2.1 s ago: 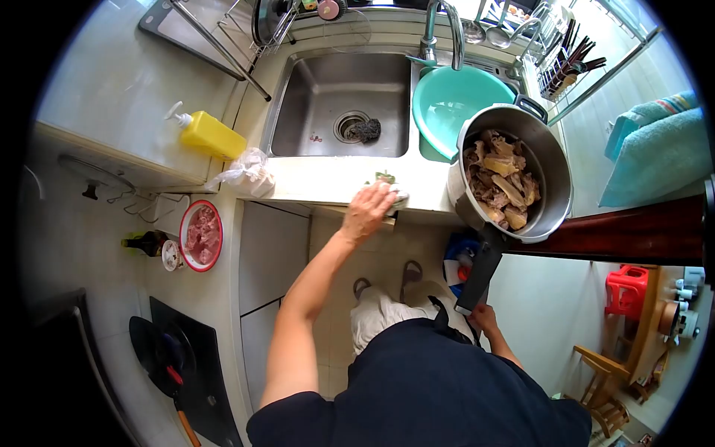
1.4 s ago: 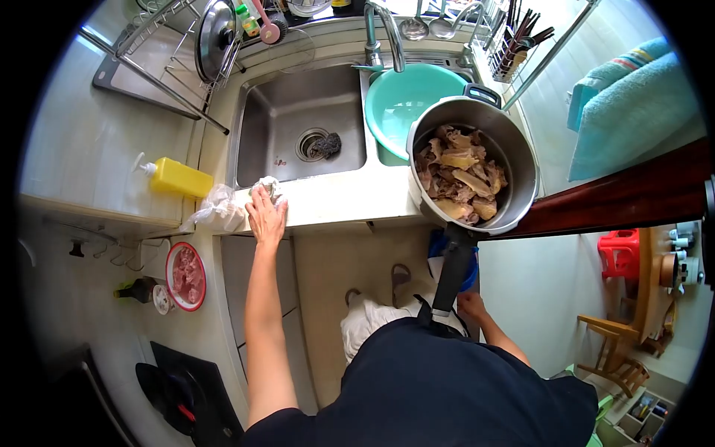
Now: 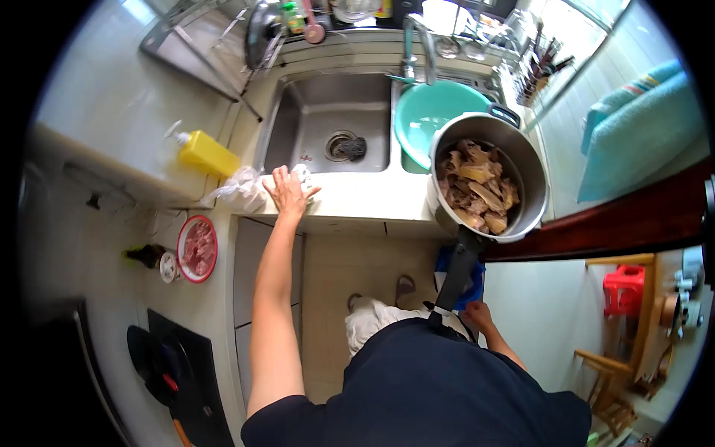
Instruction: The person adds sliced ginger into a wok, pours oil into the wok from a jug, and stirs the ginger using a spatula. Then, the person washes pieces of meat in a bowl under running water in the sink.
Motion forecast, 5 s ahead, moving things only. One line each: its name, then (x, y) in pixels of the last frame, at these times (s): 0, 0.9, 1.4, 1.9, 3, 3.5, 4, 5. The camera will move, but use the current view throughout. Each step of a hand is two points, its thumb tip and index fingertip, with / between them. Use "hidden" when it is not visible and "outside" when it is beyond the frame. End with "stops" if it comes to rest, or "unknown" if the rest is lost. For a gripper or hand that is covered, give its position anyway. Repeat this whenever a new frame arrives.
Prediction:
white dish cloth: (299, 179) (294, 199) (294, 199) (294, 199) hidden hidden hidden hidden
red-handled metal spatula: (168, 379) (168, 379) (168, 379) (163, 383) (142, 374) (149, 381) (142, 375) (149, 383)
left hand: (317, 186)/(296, 177) (348, 341)/(338, 338) (354, 419)/(354, 419) (376, 433)/(378, 431) (382, 428)/(386, 426) (378, 429)/(382, 427) stops
right hand: (466, 307)/(465, 306) (439, 299)/(440, 300) (224, 411)/(228, 406) (173, 386)/(163, 380) (141, 370)/(139, 370) (148, 378)/(146, 380) (142, 374)/(139, 372) (146, 381)/(144, 379)

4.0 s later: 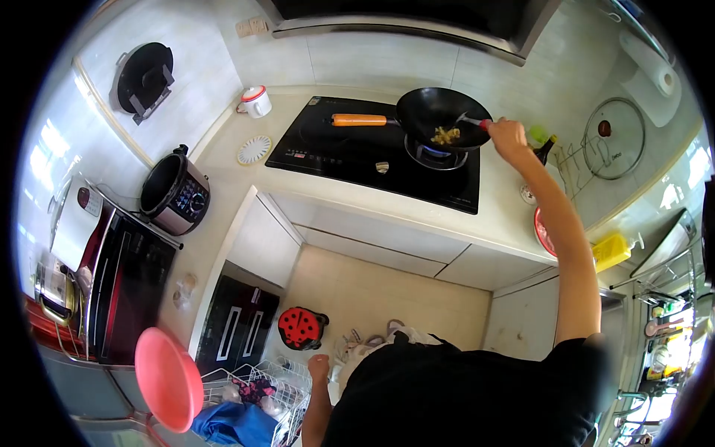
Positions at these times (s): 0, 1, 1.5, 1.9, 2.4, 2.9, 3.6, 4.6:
red-handled metal spatula: (478, 122) (467, 127) (481, 121) (462, 125) (466, 120) (478, 120) (479, 116) (472, 123)

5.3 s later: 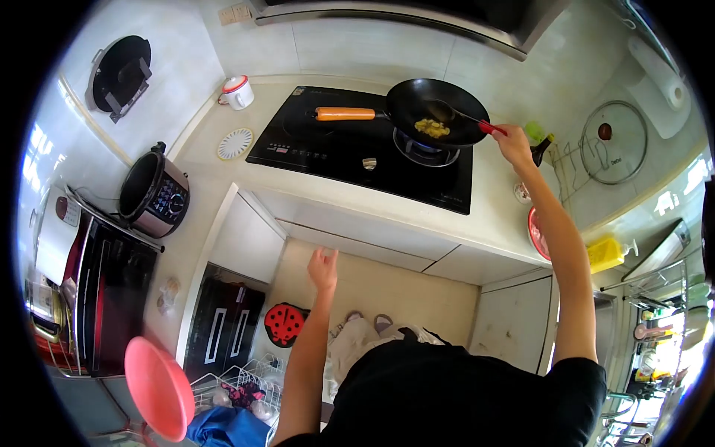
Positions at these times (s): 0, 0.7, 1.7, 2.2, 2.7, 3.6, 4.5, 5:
red-handled metal spatula: (471, 120) (465, 114) (469, 118) (470, 119) (458, 134) (448, 128) (463, 128) (446, 111)
left hand: (336, 252)/(324, 248) (370, 162)/(362, 159) (369, 161)/(362, 160) (370, 161)/(362, 160) (360, 155)/(348, 153) (321, 105)/(319, 109) (297, 243)/(299, 244) (307, 270)/(309, 270)
right hand: (493, 131)/(492, 129) (489, 136)/(491, 128) (495, 141)/(501, 133) (497, 143)/(501, 136) (481, 150)/(479, 140) (462, 136)/(462, 132) (485, 136)/(478, 128) (467, 126)/(460, 117)

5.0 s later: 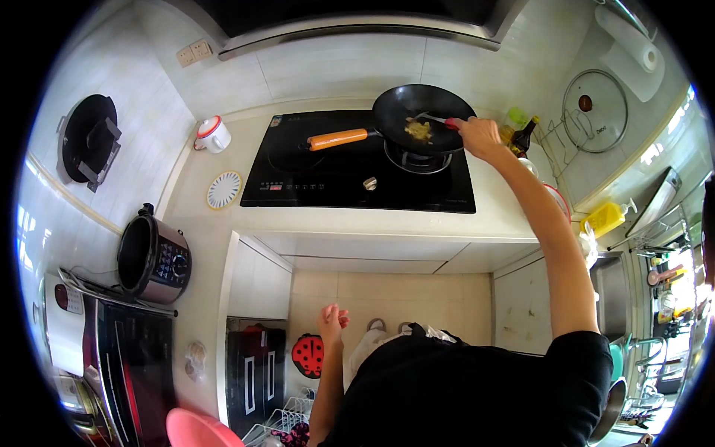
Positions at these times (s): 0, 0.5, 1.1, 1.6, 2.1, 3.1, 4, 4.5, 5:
red-handled metal spatula: (440, 120) (459, 133) (456, 127) (455, 149) (463, 156) stops
red-rimmed bowl of raw meat: (557, 201) (557, 201) (557, 201) (557, 201) (557, 201) (557, 201) (557, 201) (551, 213) (558, 221)
left hand: (335, 305)/(336, 304) (346, 304)/(347, 305) (345, 310)/(347, 310) (370, 303)/(369, 305) (449, 330)/(447, 329) (552, 390)/(549, 388) (510, 317)/(506, 308) (543, 223)/(539, 221) (544, 221)/(541, 217)
right hand: (465, 131)/(456, 123) (486, 139)/(477, 132) (478, 146)/(473, 135) (470, 179)/(473, 161) (563, 314)/(572, 305) (615, 444)/(614, 443) (615, 405)/(617, 402) (627, 368)/(629, 363) (662, 336)/(663, 339)

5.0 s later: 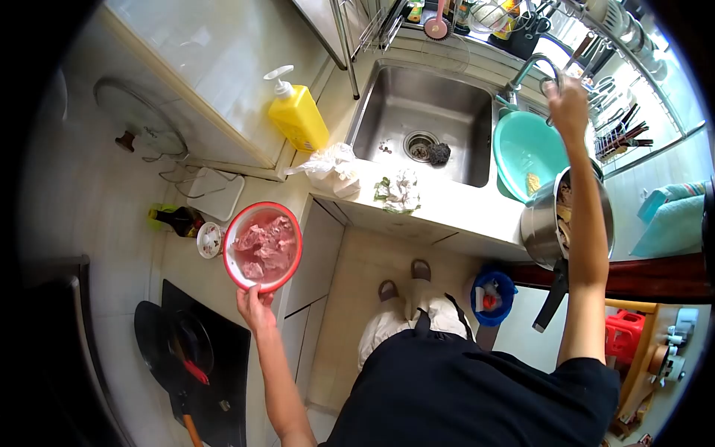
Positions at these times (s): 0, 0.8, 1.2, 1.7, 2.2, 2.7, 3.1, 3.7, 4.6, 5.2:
red-rimmed bowl of raw meat: (263, 247) (402, 127) (414, 118) (402, 108) (405, 92) (409, 101) (411, 97) (439, 104) (454, 100) (455, 107)
curved chrome faucet: (544, 65) (500, 43) stops
left hand: (256, 283)/(251, 284) (375, 149)/(368, 145) (391, 128)/(383, 128) (388, 113)/(383, 114) (405, 96)/(401, 94) (388, 113)/(383, 112) (388, 109)/(384, 107) (417, 112)/(413, 111) (432, 106)/(429, 106) (432, 110)/(429, 110)
right hand: (548, 91)/(553, 86) (418, 91)/(423, 94) (396, 120)/(401, 112) (384, 108)/(394, 97) (397, 94)/(400, 90) (429, 82)/(432, 82) (429, 143)/(425, 133) (494, 96)/(493, 93) (461, 97)/(465, 98) (449, 100)/(453, 96)

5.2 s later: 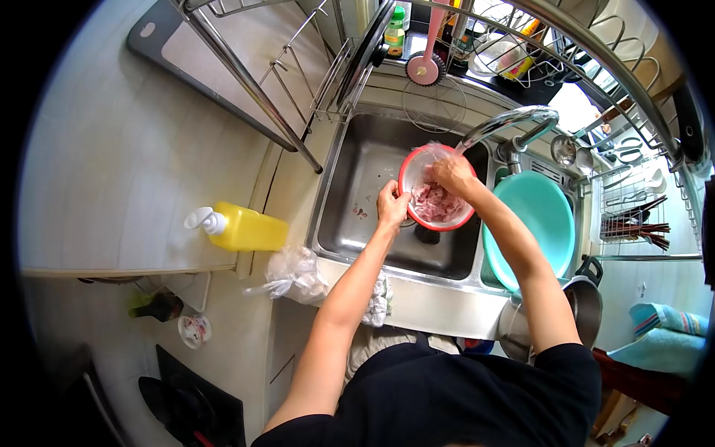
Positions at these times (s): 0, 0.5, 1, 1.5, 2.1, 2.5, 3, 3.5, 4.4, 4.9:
red-rimmed bowl of raw meat: (438, 188) (442, 189) (443, 188) (438, 189) (434, 191) (413, 192) (365, 184) (423, 180) (436, 189) (441, 183)
left hand: (409, 194)/(405, 195) (414, 197)/(410, 197) (415, 194)/(410, 195) (411, 199)/(405, 200) (407, 201)/(403, 199) (389, 207)/(383, 207) (375, 186)/(370, 183) (397, 181)/(395, 181) (406, 198)/(403, 196) (414, 195)/(409, 195)
right hand: (433, 172)/(438, 165) (427, 188)/(429, 182) (439, 195)/(429, 185) (432, 186)/(429, 172) (423, 200)/(425, 173) (398, 198)/(398, 186) (373, 184)/(357, 190) (416, 164)/(416, 167) (432, 165)/(441, 172) (439, 194)/(446, 161)

